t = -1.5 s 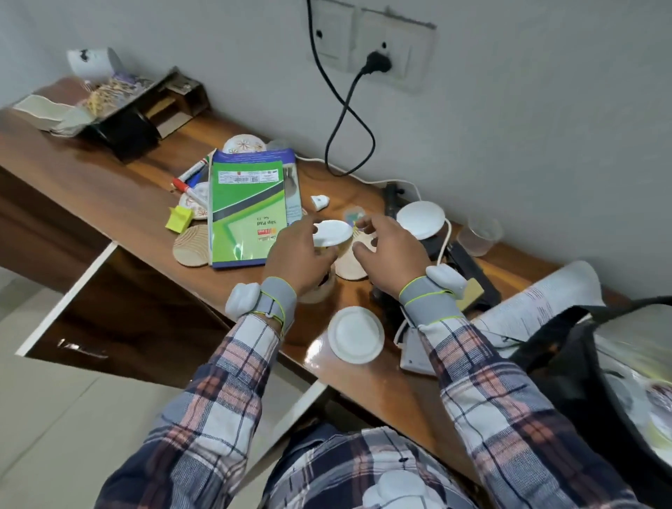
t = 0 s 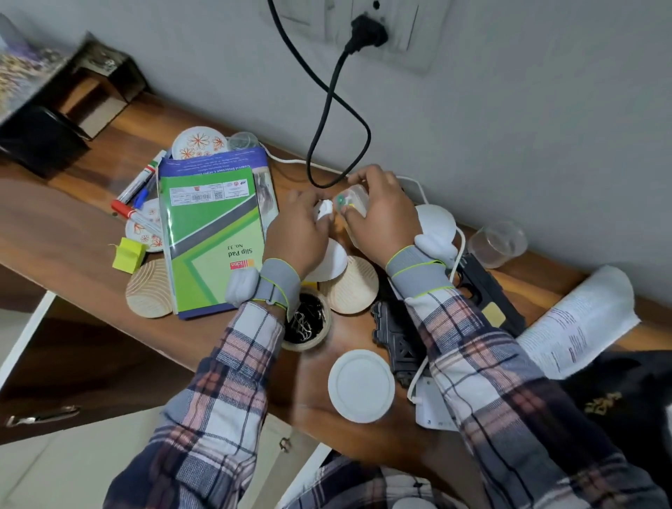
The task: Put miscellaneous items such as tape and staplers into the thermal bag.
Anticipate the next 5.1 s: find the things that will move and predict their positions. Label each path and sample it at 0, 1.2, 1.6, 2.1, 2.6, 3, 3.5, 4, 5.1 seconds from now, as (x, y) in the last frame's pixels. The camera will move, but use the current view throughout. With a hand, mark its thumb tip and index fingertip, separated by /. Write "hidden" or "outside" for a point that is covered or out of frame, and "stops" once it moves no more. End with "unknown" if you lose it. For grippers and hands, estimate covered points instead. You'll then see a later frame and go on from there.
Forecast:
small white object: (324, 209) outside hidden hidden hidden hidden hidden hidden hidden
small clear plastic container: (352, 199) outside outside stops
clear plastic jar with translucent lid: (498, 244) (498, 244) (498, 244) (498, 244) (498, 244) (498, 244) (498, 244) (489, 240) (447, 298)
left hand: (328, 215)/(328, 196) outside outside (478, 347)/(478, 311) (422, 274)/(412, 239) (448, 249)/(432, 205) (417, 243)/(411, 205) (456, 261)/(464, 228) (438, 339)/(418, 279)
right hand: (352, 210)/(356, 185) outside outside (493, 351)/(491, 324) (438, 283)/(441, 268) (451, 277)/(457, 254) (435, 275)/(431, 262) (477, 259)/(498, 224) (441, 316)/(474, 292)

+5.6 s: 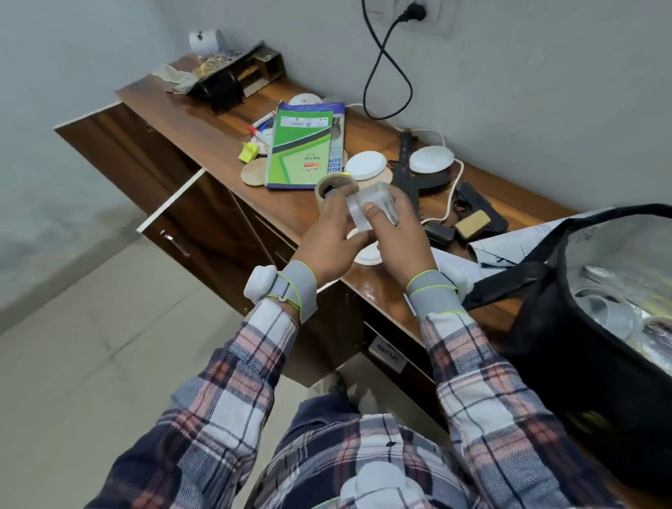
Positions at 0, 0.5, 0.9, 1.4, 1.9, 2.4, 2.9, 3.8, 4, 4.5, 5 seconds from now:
clear plastic jar with translucent lid: (372, 207) (235, 234) (211, 222) (251, 200) (274, 167) (284, 155) (291, 130) (233, 68) (256, 68) (333, 125) (428, 178)
stack of notebooks with green cover: (304, 147) (304, 147) (304, 147) (304, 147) (305, 137) (310, 144) (304, 128) (255, 59) (284, 53) (378, 106) (457, 166)
left hand: (373, 236)/(353, 193) (241, 251)/(237, 209) (209, 227)/(215, 192) (247, 187)/(252, 167) (266, 150)/(268, 137) (281, 144)/(276, 135) (282, 134)/(289, 133) (238, 78)/(237, 57) (258, 71)/(259, 48) (337, 117)/(352, 97) (420, 173)/(435, 160)
right hand: (362, 209)/(373, 189) (247, 239)/(240, 213) (202, 243)/(222, 205) (240, 208)/(267, 190) (255, 168)/(288, 160) (267, 151)/(297, 150) (275, 127)/(301, 123) (214, 71)/(249, 60) (234, 64)/(272, 59) (307, 109)/(351, 120) (404, 163)/(445, 179)

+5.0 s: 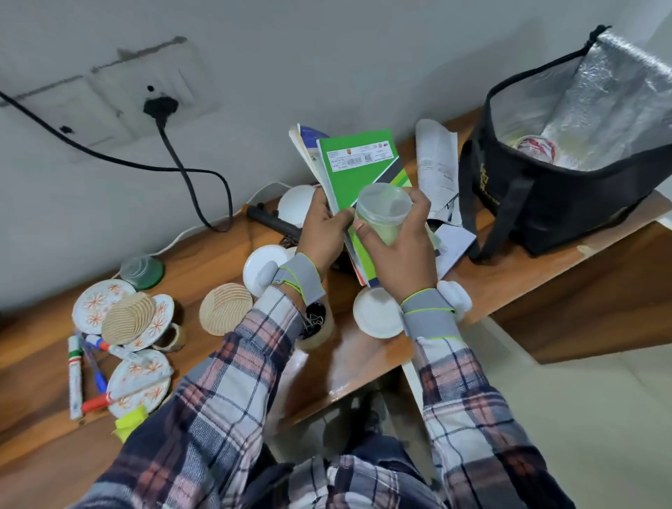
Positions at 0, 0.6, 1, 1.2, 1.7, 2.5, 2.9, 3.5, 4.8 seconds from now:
clear plastic jar with translucent lid: (382, 212) (346, 214) (187, 280) (151, 326) (184, 320) (225, 255) (395, 226) (380, 300) outside
stack of notebooks with green cover: (357, 184) (366, 214) stops
small tape roll: (169, 337) (169, 337) (170, 336) (170, 335) (171, 333) (204, 264) (356, 216) (343, 282) outside
left hand: (347, 218)/(342, 197) (309, 237)/(295, 217) (179, 310)/(172, 291) (149, 360)/(132, 343) (170, 344)/(165, 337) (200, 278)/(201, 270) (352, 229)/(351, 222) (338, 294)/(340, 284) outside
right hand: (355, 224)/(397, 198) (313, 230)/(351, 198) (163, 308)/(196, 259) (135, 353)/(163, 299) (168, 347)/(195, 295) (198, 279)/(238, 232) (364, 240)/(415, 208) (352, 313)/(399, 281) outside

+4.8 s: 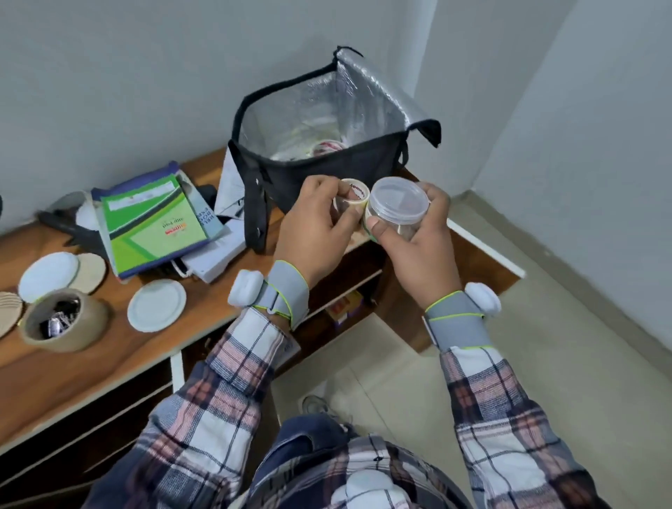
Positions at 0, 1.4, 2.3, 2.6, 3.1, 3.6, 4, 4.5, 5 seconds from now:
clear plastic jar with translucent lid: (397, 207) (118, 289) (1, 372) outside outside outside outside outside outside
left hand: (355, 197)/(347, 192) (113, 345)/(67, 325) outside outside outside outside outside outside outside
right hand: (367, 212)/(406, 181) (112, 340)/(99, 267) outside outside outside outside outside outside outside

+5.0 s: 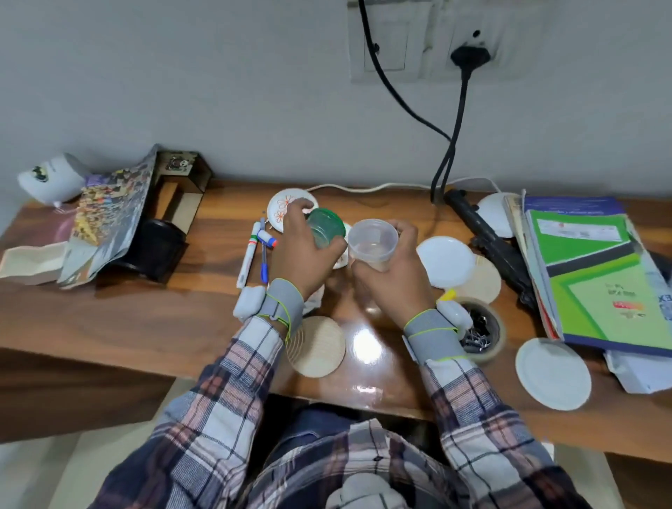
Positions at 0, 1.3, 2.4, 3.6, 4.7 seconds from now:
clear plastic jar with translucent lid: (372, 245) (376, 313) stops
small container with green lid: (324, 227) (424, 348) outside outside hidden
left hand: (343, 241)/(318, 212) (439, 377)/(420, 328) outside outside outside
right hand: (352, 265)/(387, 231) (422, 400)/(450, 341) outside outside outside

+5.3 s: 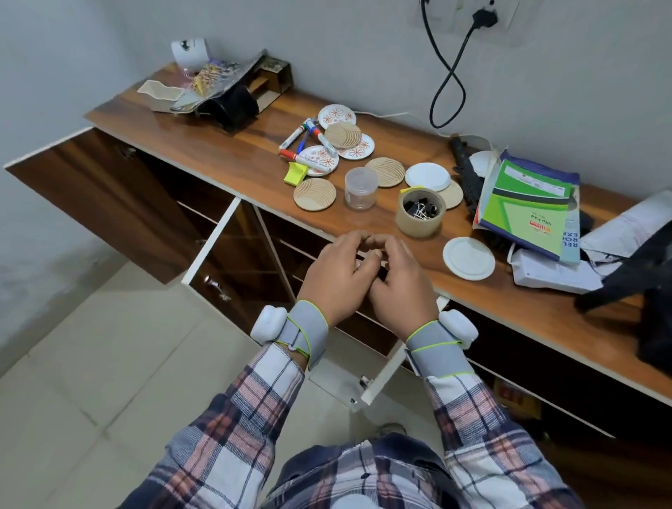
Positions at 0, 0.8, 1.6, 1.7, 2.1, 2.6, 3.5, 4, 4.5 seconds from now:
clear plastic jar with translucent lid: (360, 188) (360, 188) (376, 196) (381, 202) (380, 192) (383, 187) (394, 187) (378, 176) (384, 181)
brown tape roll holding binder clips: (420, 212) (420, 212) (415, 202) (418, 206) (402, 187) (403, 180) (411, 183) (417, 185) (417, 185)
left hand: (377, 252)/(375, 243) (342, 209)/(345, 178) (371, 201)/(389, 175) (375, 203)/(394, 182) (376, 191)/(389, 173) (377, 188)/(391, 170) (392, 181)/(401, 164) (380, 156)/(373, 156) (374, 152)/(368, 158)
right hand: (364, 266)/(366, 247) (334, 219)/(351, 201) (392, 204)/(423, 186) (396, 210)/(430, 189) (385, 195)/(412, 171) (387, 189)/(417, 167) (375, 197)/(402, 171) (367, 186)/(381, 162) (365, 184)/(397, 163)

